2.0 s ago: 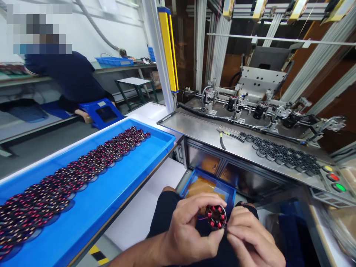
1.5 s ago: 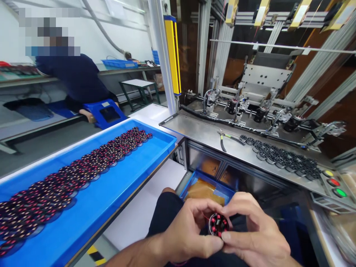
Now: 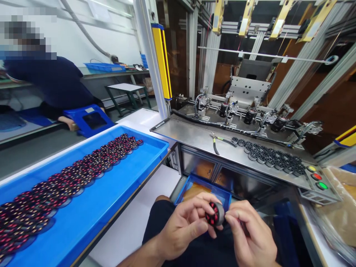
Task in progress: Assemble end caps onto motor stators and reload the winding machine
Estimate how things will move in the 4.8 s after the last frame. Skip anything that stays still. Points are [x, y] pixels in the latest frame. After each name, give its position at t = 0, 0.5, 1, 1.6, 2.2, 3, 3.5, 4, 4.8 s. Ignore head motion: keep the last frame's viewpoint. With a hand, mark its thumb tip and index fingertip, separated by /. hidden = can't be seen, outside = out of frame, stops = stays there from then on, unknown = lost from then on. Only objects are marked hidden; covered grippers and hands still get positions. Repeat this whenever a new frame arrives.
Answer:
stator with red windings: [215, 214] [217, 221] [215, 222] [216, 227] [215, 226] [210, 219] [213, 226] [215, 217] [230, 219]
left hand: [207, 227]/[214, 213] [210, 220]/[219, 218] [222, 244]/[212, 210] [215, 244]/[209, 214] [213, 222]/[222, 218] [214, 225]/[214, 208] [206, 199]/[225, 235] [209, 193]/[224, 222] [222, 204]/[238, 221]
right hand: [229, 215]/[225, 222] [231, 224]/[225, 229] [226, 213]/[224, 229] [223, 212]/[222, 227] [233, 236]/[227, 238] [226, 224]/[219, 226] [230, 221]/[225, 230] [234, 214]/[230, 225] [249, 213]/[245, 222]

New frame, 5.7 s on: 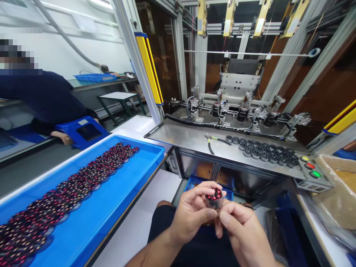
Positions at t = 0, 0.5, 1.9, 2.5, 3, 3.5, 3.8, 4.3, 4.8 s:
stator with red windings: [214, 199] [224, 205] [221, 216] [212, 219] [182, 210] [163, 196] [162, 199] [163, 197] [185, 198]
green-handled cutting pliers: [211, 141] [211, 141] [211, 141] [211, 141] [211, 141] [211, 141] [209, 139] [219, 137] [215, 229]
left hand: [215, 216]/[214, 195] [220, 238]/[209, 180] [214, 222]/[228, 203] [213, 231]/[220, 212] [190, 223]/[189, 198] [168, 205]/[170, 188] [162, 197]/[163, 192] [161, 195]/[166, 187] [188, 205]/[187, 187]
right hand: [222, 212]/[222, 230] [229, 216]/[218, 204] [232, 226]/[236, 229] [227, 235]/[227, 225] unknown

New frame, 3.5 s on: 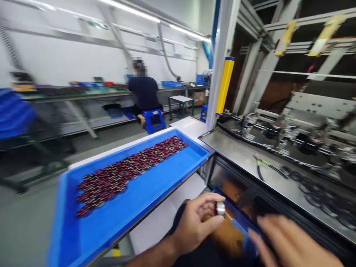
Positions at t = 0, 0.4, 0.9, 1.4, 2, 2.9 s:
stator with red windings: [219, 208] [218, 211] [221, 210] [246, 226] [252, 238] [251, 243]
green-handled cutting pliers: [261, 164] [261, 164] [276, 167] outside outside outside
left hand: [227, 223]/[225, 203] [219, 209]/[220, 204] [222, 208]/[224, 201] [249, 238]/[250, 215] [258, 253]/[258, 229] [252, 246]/[258, 241]

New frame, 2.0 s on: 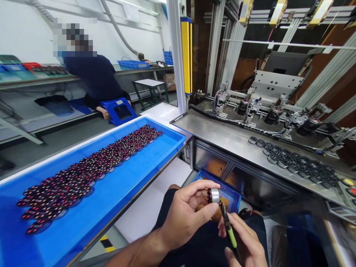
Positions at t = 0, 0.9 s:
left hand: [218, 206]/[219, 187] [213, 202]/[217, 196]

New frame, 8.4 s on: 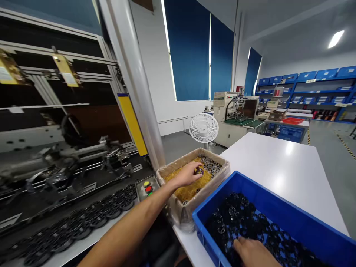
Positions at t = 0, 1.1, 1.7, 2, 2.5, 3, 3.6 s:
bare steel stator core: [199, 171] outside outside outside outside outside outside
left hand: [204, 177]/[204, 170] outside outside outside outside outside outside

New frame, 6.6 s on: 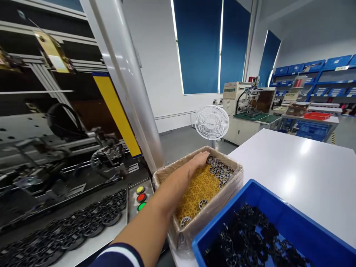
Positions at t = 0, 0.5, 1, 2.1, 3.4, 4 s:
left hand: [211, 162]/[211, 156] [209, 161]/[208, 157] [186, 266]/[194, 230] unknown

